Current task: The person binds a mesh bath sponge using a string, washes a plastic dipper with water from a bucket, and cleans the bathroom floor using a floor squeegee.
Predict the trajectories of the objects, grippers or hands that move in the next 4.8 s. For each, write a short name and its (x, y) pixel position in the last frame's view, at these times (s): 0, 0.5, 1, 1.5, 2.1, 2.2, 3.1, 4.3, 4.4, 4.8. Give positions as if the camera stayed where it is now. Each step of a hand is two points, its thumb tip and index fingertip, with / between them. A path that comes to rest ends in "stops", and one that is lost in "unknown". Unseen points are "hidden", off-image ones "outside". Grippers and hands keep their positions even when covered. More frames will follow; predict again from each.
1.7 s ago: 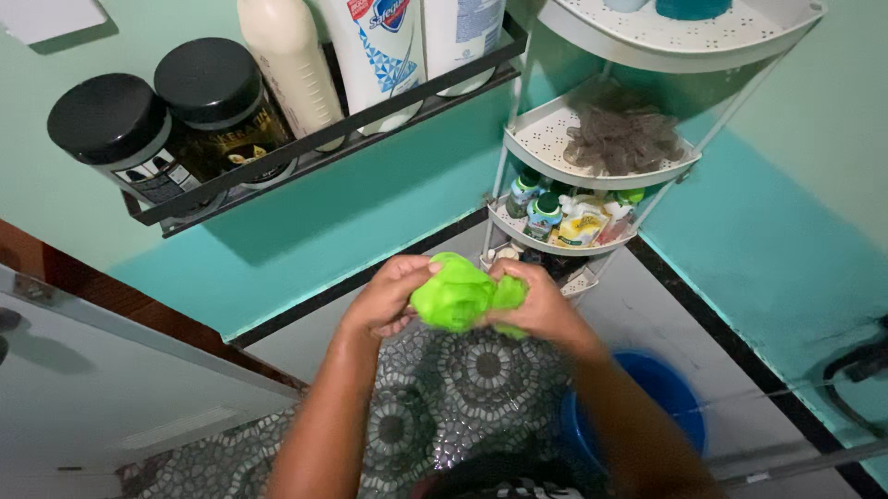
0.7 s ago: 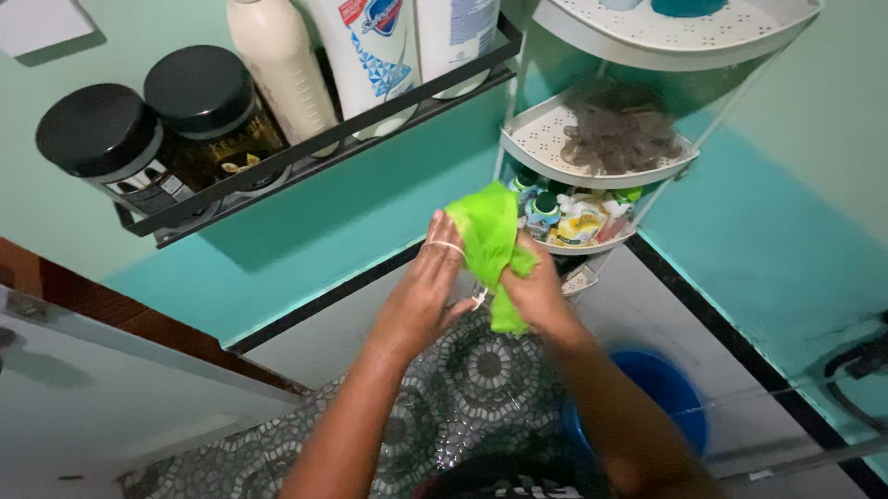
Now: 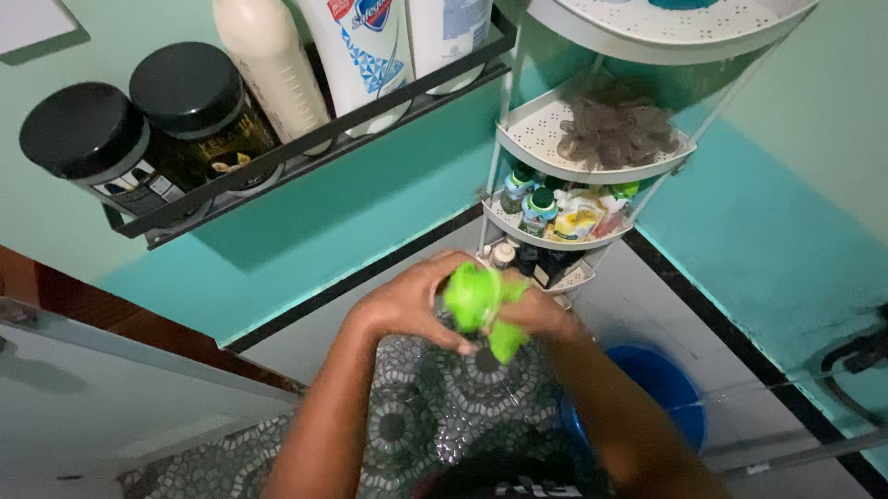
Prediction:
green mesh bath sponge with white string: (481, 302) (515, 231) (448, 268) (484, 266) (494, 284) (491, 282) (475, 276) (455, 309) (463, 307) (522, 301)
left hand: (468, 342)/(480, 271) (489, 289)/(488, 277) (432, 246)/(438, 240) (459, 262)/(457, 244) (498, 336)/(481, 266) (486, 319)/(473, 257) (490, 315)/(476, 287) (458, 327)/(455, 303) (461, 330)/(461, 309) (510, 319)/(507, 296)
right hand: (481, 312)/(470, 309) (509, 239)/(505, 231) (478, 288)/(476, 276) (517, 271)/(516, 248) (485, 266)/(495, 254) (485, 271)/(493, 255) (479, 270)/(482, 254) (439, 346)/(422, 259) (454, 343)/(451, 252) (518, 319)/(510, 276)

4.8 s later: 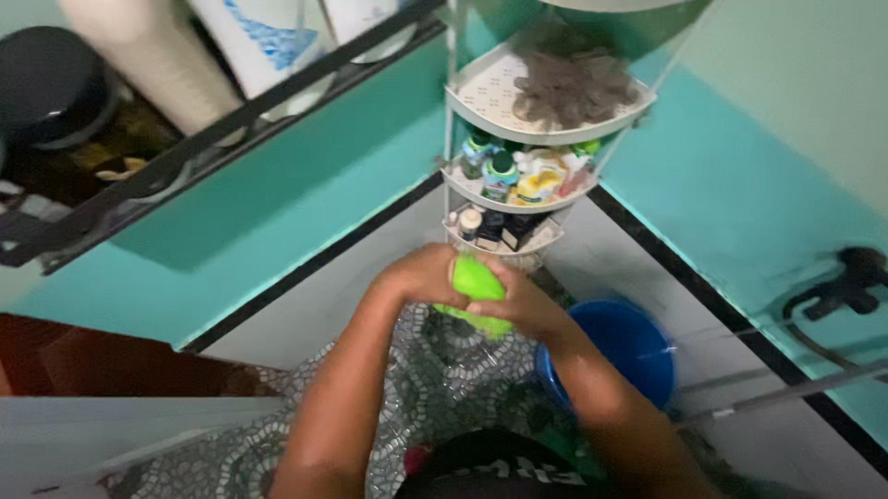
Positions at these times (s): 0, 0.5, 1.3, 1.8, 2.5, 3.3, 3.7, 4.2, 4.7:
green mesh bath sponge with white string: (477, 288) (597, 251) (615, 275) (611, 271) (668, 240) (671, 264) (669, 283) (667, 257) (649, 263)
left hand: (465, 308)/(463, 284) (553, 257)/(542, 254) (650, 248)/(650, 207) (616, 265)/(617, 262) (659, 287)/(665, 273) (656, 260)/(672, 244) (648, 261)/(661, 260) (630, 255)/(641, 240) (620, 262)/(616, 246)
right hand: (471, 310)/(463, 264) (600, 252)/(605, 243) (611, 294)/(613, 262) (608, 280)/(627, 261) (648, 246)/(673, 244) (671, 270)/(685, 244) (663, 285)/(671, 246) (671, 274)/(681, 256) (636, 272)/(662, 249)

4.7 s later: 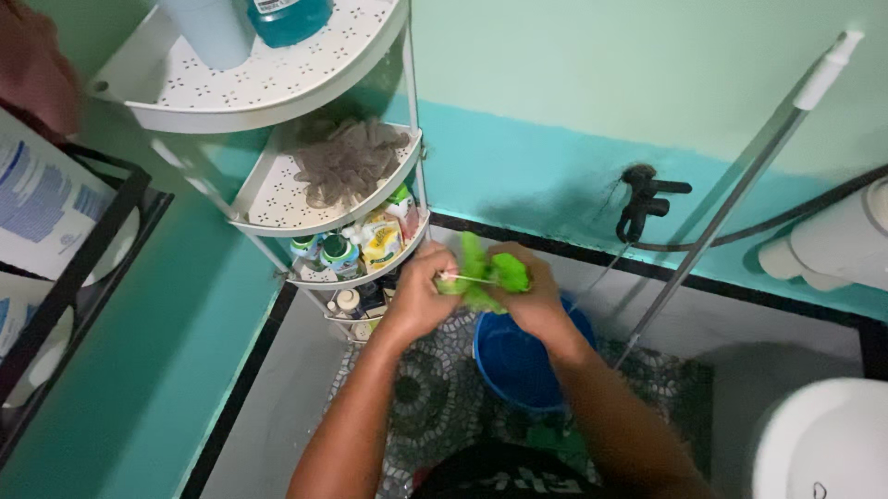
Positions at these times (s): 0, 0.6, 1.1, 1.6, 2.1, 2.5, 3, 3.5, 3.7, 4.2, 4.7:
green mesh bath sponge with white string: (484, 274) (507, 242) (507, 268) (513, 288) (534, 242) (530, 254) (486, 284) (486, 315) (484, 307) (491, 308) (479, 316)
left hand: (460, 289)/(447, 281) (446, 280)/(444, 292) (452, 276)/(456, 242) (460, 287)/(466, 246) (501, 278)/(504, 265) (505, 292)/(514, 304) (489, 310)/(487, 287) (489, 335)/(490, 302) (486, 320)/(484, 284) (477, 312)/(478, 287) (461, 325)/(478, 295)
right hand: (482, 285)/(488, 255) (514, 249)/(530, 232) (527, 279)/(522, 254) (510, 298)/(521, 284) (533, 255)/(551, 249) (518, 274)/(550, 261) (495, 300)/(499, 277) (480, 320)/(475, 297) (480, 327)/(489, 303) (488, 324)/(485, 279) (462, 334)/(477, 291)

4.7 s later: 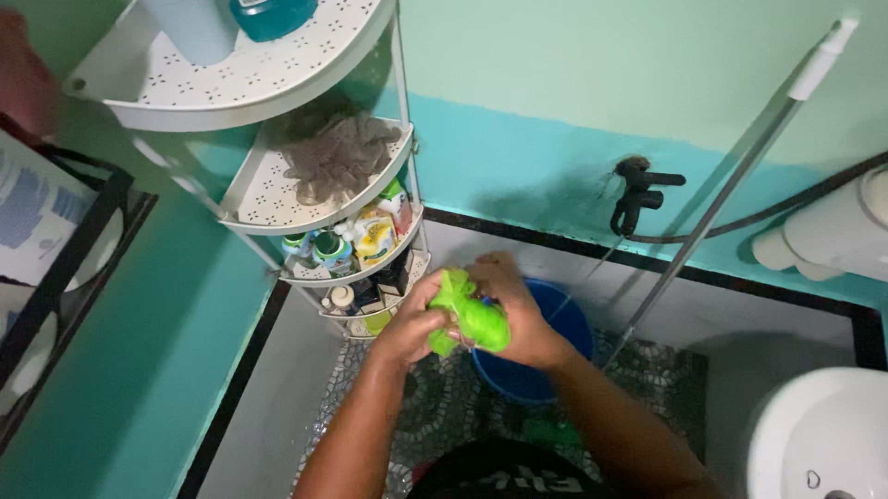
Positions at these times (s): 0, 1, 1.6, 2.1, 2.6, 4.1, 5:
green mesh bath sponge with white string: (468, 313) (448, 336) (455, 329) (475, 345) (473, 318) (466, 321) (474, 289)
left hand: (450, 322)/(467, 292) (439, 317)/(456, 284) (440, 315)/(459, 298) (485, 363)/(489, 337) (485, 327)/(484, 302) (477, 304)/(489, 288) (460, 284)/(427, 243)
right hand: (451, 332)/(465, 288) (461, 306)/(449, 284) (483, 284)/(504, 287) (503, 267)/(520, 276) (515, 309)/(484, 242) (515, 348)/(496, 303) (497, 252)/(502, 224)

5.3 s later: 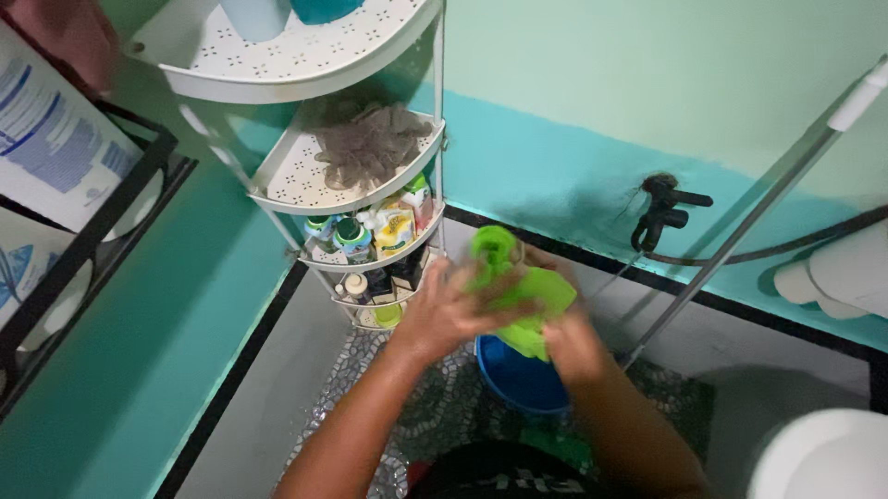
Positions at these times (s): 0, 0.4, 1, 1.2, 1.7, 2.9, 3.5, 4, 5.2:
green mesh bath sponge with white string: (515, 291) (456, 270) (488, 287) (500, 295) (515, 310) (531, 336) (501, 310) (492, 291) (423, 281)
left hand: (493, 308)/(535, 300) (456, 286)/(450, 258) (490, 295)/(495, 269) (487, 346)/(503, 286) (497, 311)/(502, 295) (511, 353)/(534, 308) (499, 310)/(489, 280) (514, 315)/(486, 273) (436, 318)/(417, 253)
right hand: (523, 244)/(497, 243) (493, 274)/(510, 228) (502, 315)/(507, 257) (521, 321)/(526, 246) (518, 326)/(511, 277) (520, 348)/(518, 312) (510, 298)/(502, 275) (504, 266)/(501, 253) (447, 276)/(434, 245)

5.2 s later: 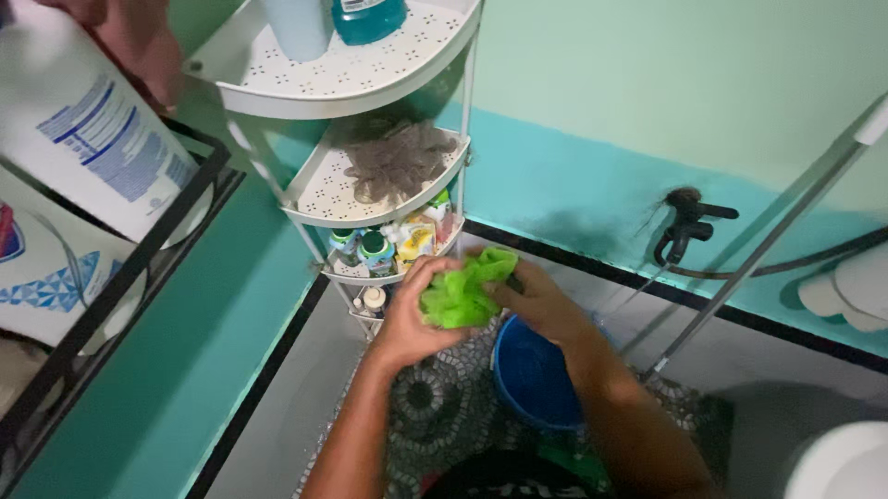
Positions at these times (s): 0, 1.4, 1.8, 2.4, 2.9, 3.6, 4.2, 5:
green mesh bath sponge with white string: (466, 290) (360, 244) (344, 195) (328, 174) (323, 175) (323, 175) hidden hidden
blue plastic dipper: hidden hidden hidden hidden hidden (514, 357) (514, 357) (546, 352)
left hand: (473, 326)/(456, 263) (357, 252)/(328, 230) (332, 220)/(306, 204) (339, 198)/(328, 187) (388, 212)/(380, 201) (518, 374)/(517, 369) (510, 363)/(514, 357) (517, 371)/(514, 366)
right hand: (485, 286)/(470, 255) (389, 254)/(389, 235) (369, 215)/(369, 212) (349, 199)/(346, 200) (395, 215)/(390, 210) (528, 355)/(526, 349) (540, 373)/(541, 374) (534, 362)/(538, 363)

